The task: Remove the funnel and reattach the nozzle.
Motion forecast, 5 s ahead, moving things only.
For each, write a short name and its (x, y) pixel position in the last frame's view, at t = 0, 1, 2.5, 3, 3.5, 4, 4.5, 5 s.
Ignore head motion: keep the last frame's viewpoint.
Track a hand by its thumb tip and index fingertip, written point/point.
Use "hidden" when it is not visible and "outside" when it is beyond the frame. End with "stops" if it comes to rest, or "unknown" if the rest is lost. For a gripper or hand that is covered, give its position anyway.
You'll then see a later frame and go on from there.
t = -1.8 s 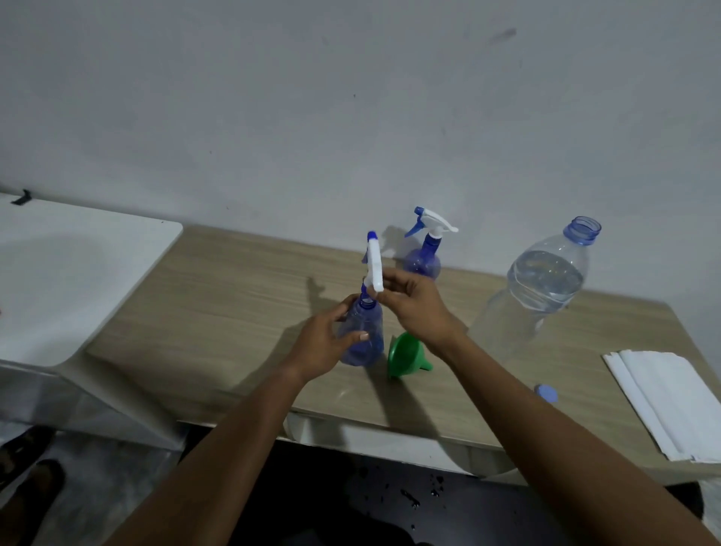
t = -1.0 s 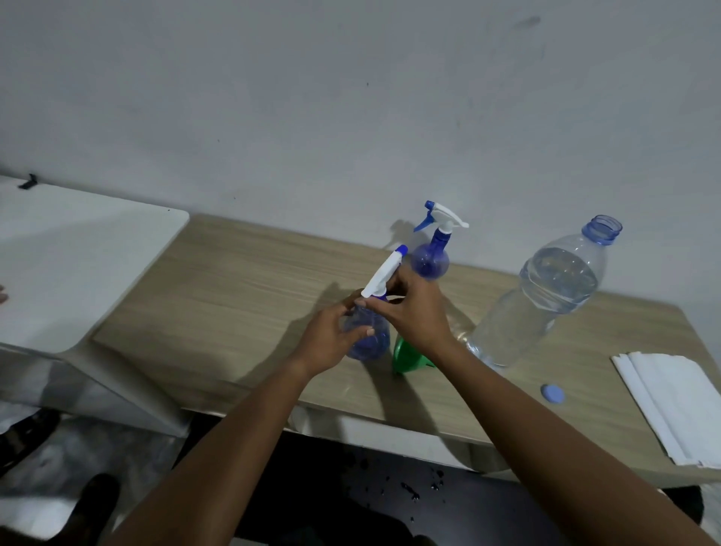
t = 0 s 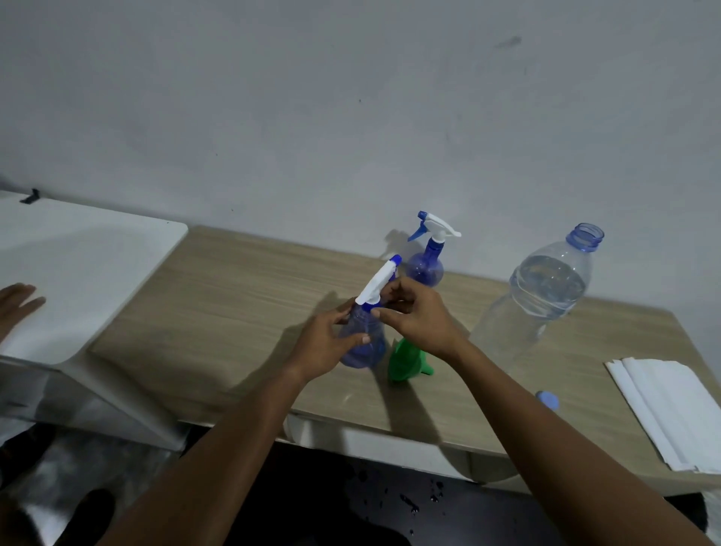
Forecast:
tall blue spray bottle: (364, 339) (363, 345) (362, 353) (361, 365) (344, 424) (330, 453) (324, 456) (329, 449)
white spray nozzle with dark blue trigger: (379, 281) (375, 286) (375, 294) (373, 305) (362, 332) (345, 358) (336, 362) (343, 356)
left hand: (369, 338)/(366, 307) (367, 338)/(370, 310) (362, 345)/(371, 317) (362, 357)/(368, 332) (352, 384)/(349, 386) (339, 404)/(338, 413) (332, 408)/(331, 416) (336, 402)/(334, 411)
right hand: (375, 314)/(378, 299) (375, 317)/(372, 290) (375, 327)/(368, 309) (351, 336)/(370, 284) (342, 351)/(349, 337) (327, 373)/(332, 372) (318, 377)/(326, 381) (325, 372)/(331, 373)

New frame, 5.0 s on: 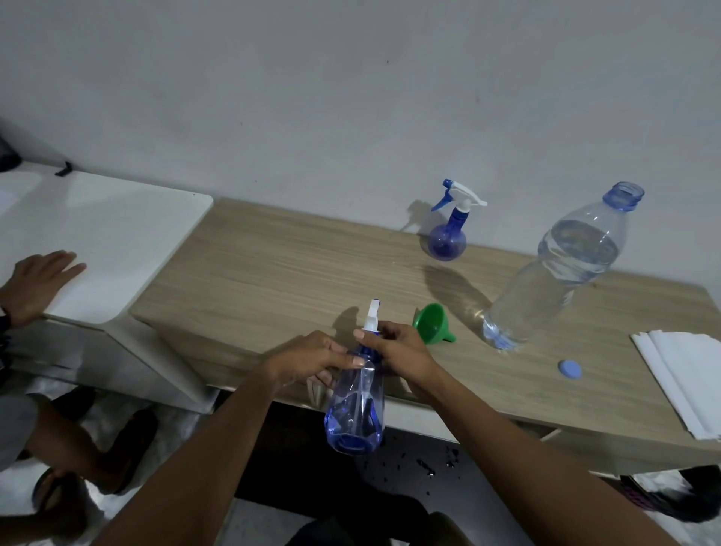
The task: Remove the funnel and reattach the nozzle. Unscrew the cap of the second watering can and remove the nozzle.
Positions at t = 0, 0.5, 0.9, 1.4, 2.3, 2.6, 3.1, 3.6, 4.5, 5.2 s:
tall blue spray bottle: (356, 406) (358, 403) (358, 398) (398, 250) (413, 217) (413, 218) (410, 223) stops
white spray nozzle with dark blue trigger: (372, 316) (374, 315) (376, 309) (405, 173) (418, 172) stops
round blue spray bottle: (447, 240) (447, 240) (447, 240) (446, 236) (445, 230) (452, 236) (412, 273) (377, 335) (374, 343) (371, 340)
white spray nozzle with light blue trigger: (461, 195) (461, 195) (461, 195) (461, 195) (462, 199) (471, 206) (417, 221) (380, 290) (377, 298) (375, 297)
left hand: (363, 362)/(361, 371) (366, 357)/(363, 366) (369, 354)/(365, 360) (407, 250)/(400, 230) (428, 222)/(416, 205) (432, 228)/(403, 202) (403, 275)/(407, 249) (373, 332)/(384, 312) (374, 338)/(381, 321) (373, 336)/(377, 317)
right hand: (352, 334)/(357, 336) (355, 330)/(360, 332) (357, 328)/(366, 322) (408, 207)/(405, 206) (455, 215)/(462, 208) (461, 220)/(474, 215) (402, 248)/(418, 239) (369, 319)/(391, 307) (376, 329)/(378, 316) (371, 325)/(378, 302)

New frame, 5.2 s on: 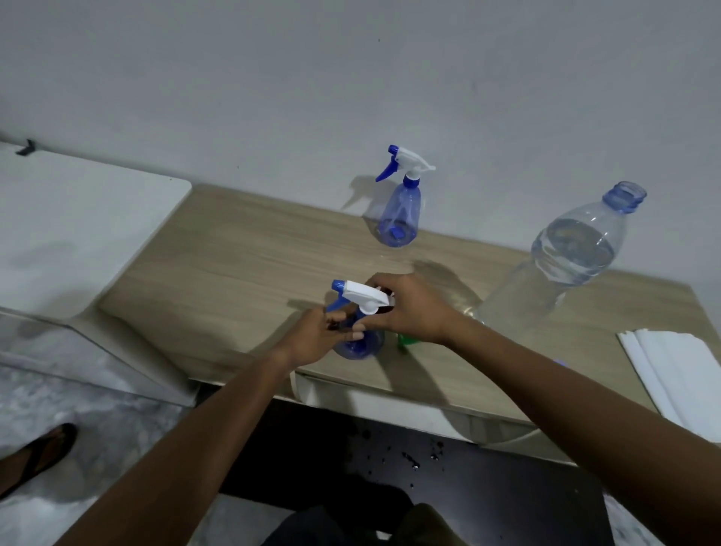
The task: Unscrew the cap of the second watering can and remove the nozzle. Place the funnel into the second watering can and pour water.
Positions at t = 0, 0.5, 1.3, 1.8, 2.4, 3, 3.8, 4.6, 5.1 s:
round blue spray bottle: (357, 339) (362, 340) (358, 339) (359, 339) (359, 339) (364, 330) stops
white spray nozzle with light blue trigger: (362, 296) (367, 296) (362, 294) (361, 300) (364, 300) (409, 177) (402, 269) (397, 278) (397, 278)
green funnel: (406, 340) (406, 340) (406, 340) (406, 340) (406, 340) (406, 340) (406, 340) (417, 324) (424, 311)
left hand: (359, 335)/(364, 315) (361, 336)/(368, 325) (362, 336)/(371, 323) (358, 337)/(356, 335) (360, 336)/(352, 331) (364, 330)/(370, 308) (365, 330)/(375, 305) stops
right hand: (357, 325)/(365, 300) (371, 326)/(365, 304) (361, 321)/(368, 302) (364, 325)/(366, 302) (367, 325)/(369, 302) (399, 223)/(404, 213) (404, 290)/(409, 280) (420, 346)/(426, 298) (416, 341)/(435, 301)

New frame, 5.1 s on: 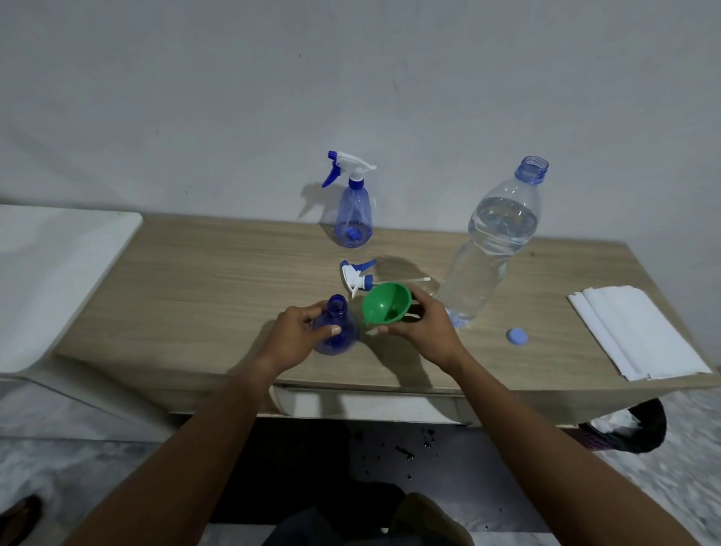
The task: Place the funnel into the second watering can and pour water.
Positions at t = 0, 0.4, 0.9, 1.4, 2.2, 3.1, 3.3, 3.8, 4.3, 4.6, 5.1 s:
round blue spray bottle: (335, 329) (373, 329) (388, 330) (398, 325) stops
green funnel: (386, 304) (403, 265) (398, 283) stops
large clear water bottle: (491, 244) (491, 244) (491, 244) (491, 244) (504, 269) (528, 347) (526, 349) (531, 358) (538, 361) stops
left hand: (336, 331)/(338, 310) (381, 326)/(369, 327) (383, 328)/(388, 315) (397, 322)/(395, 311) (406, 316)/(387, 314) (400, 318)/(386, 311) stops
right hand: (379, 333)/(392, 292) (396, 295)/(402, 261) (399, 314)/(401, 278) (479, 284)/(511, 284) (485, 275)/(530, 228) (501, 340)/(489, 279) (500, 342)/(485, 283) (496, 351)/(475, 289) (498, 350)/(475, 291) stops

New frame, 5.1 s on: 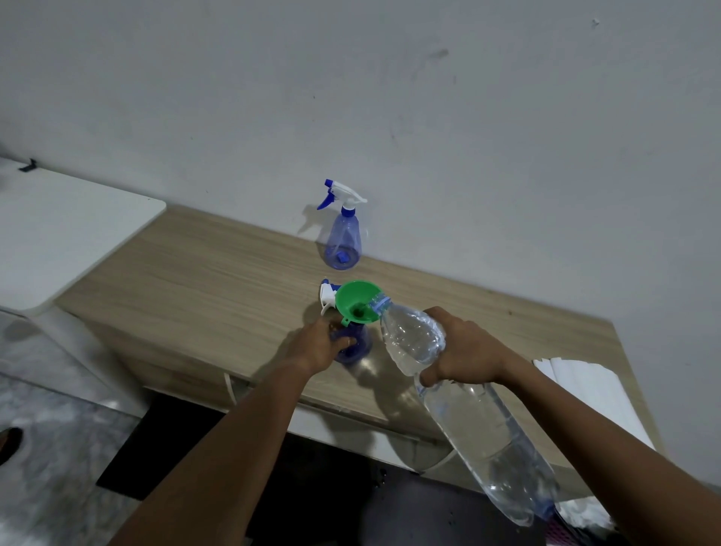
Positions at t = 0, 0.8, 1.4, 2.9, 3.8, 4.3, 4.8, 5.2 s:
large clear water bottle: (461, 406) (464, 404) (467, 402) (471, 403) (455, 381) (439, 290) (446, 286) (449, 280)
right hand: (422, 382)/(416, 322) (423, 377)/(414, 318) (425, 375)/(417, 315) (428, 377)/(420, 323) (426, 361)/(423, 301) (424, 290)/(465, 250) (418, 293)/(472, 268) (353, 341)/(373, 313)

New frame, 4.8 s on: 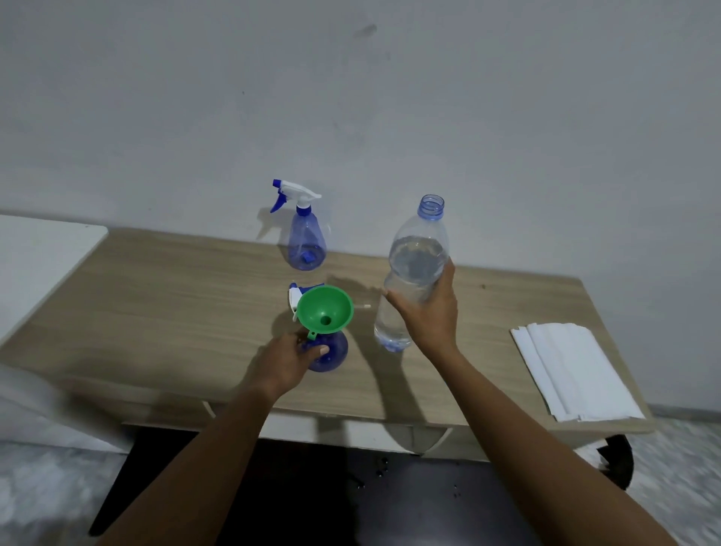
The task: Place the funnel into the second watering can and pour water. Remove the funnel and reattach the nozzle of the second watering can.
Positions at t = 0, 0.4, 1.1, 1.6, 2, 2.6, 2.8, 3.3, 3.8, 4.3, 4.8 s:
round blue spray bottle: (327, 350) (320, 355) (301, 346) (280, 345) (280, 345) (278, 343) (275, 338) stops
white spray nozzle with light blue trigger: (295, 297) (295, 297) (295, 297) (295, 297) (295, 297) (295, 297) (296, 296) (298, 296) (269, 229) (262, 209) (269, 282)
green funnel: (324, 310) (324, 310) (343, 270) (334, 342) (336, 344) (334, 350) stops
left hand: (329, 347)/(325, 334) (320, 349)/(316, 344) (299, 346)/(298, 344) (279, 344)/(283, 327) (278, 343)/(283, 327) (274, 342)/(279, 325) (272, 339)/(275, 322) (271, 336)/(273, 318) (273, 336)/(275, 324) (271, 338)/(273, 331) (272, 339)/(269, 338)
right hand: (384, 288)/(435, 253) (325, 348)/(342, 315) (328, 297)/(350, 273) (329, 358)/(344, 330) (324, 367)/(348, 325) (304, 308)/(318, 291) (301, 308)/(312, 293) (304, 313)/(308, 300) (278, 255)/(281, 236) (263, 245)/(256, 228) (268, 309)/(264, 295)

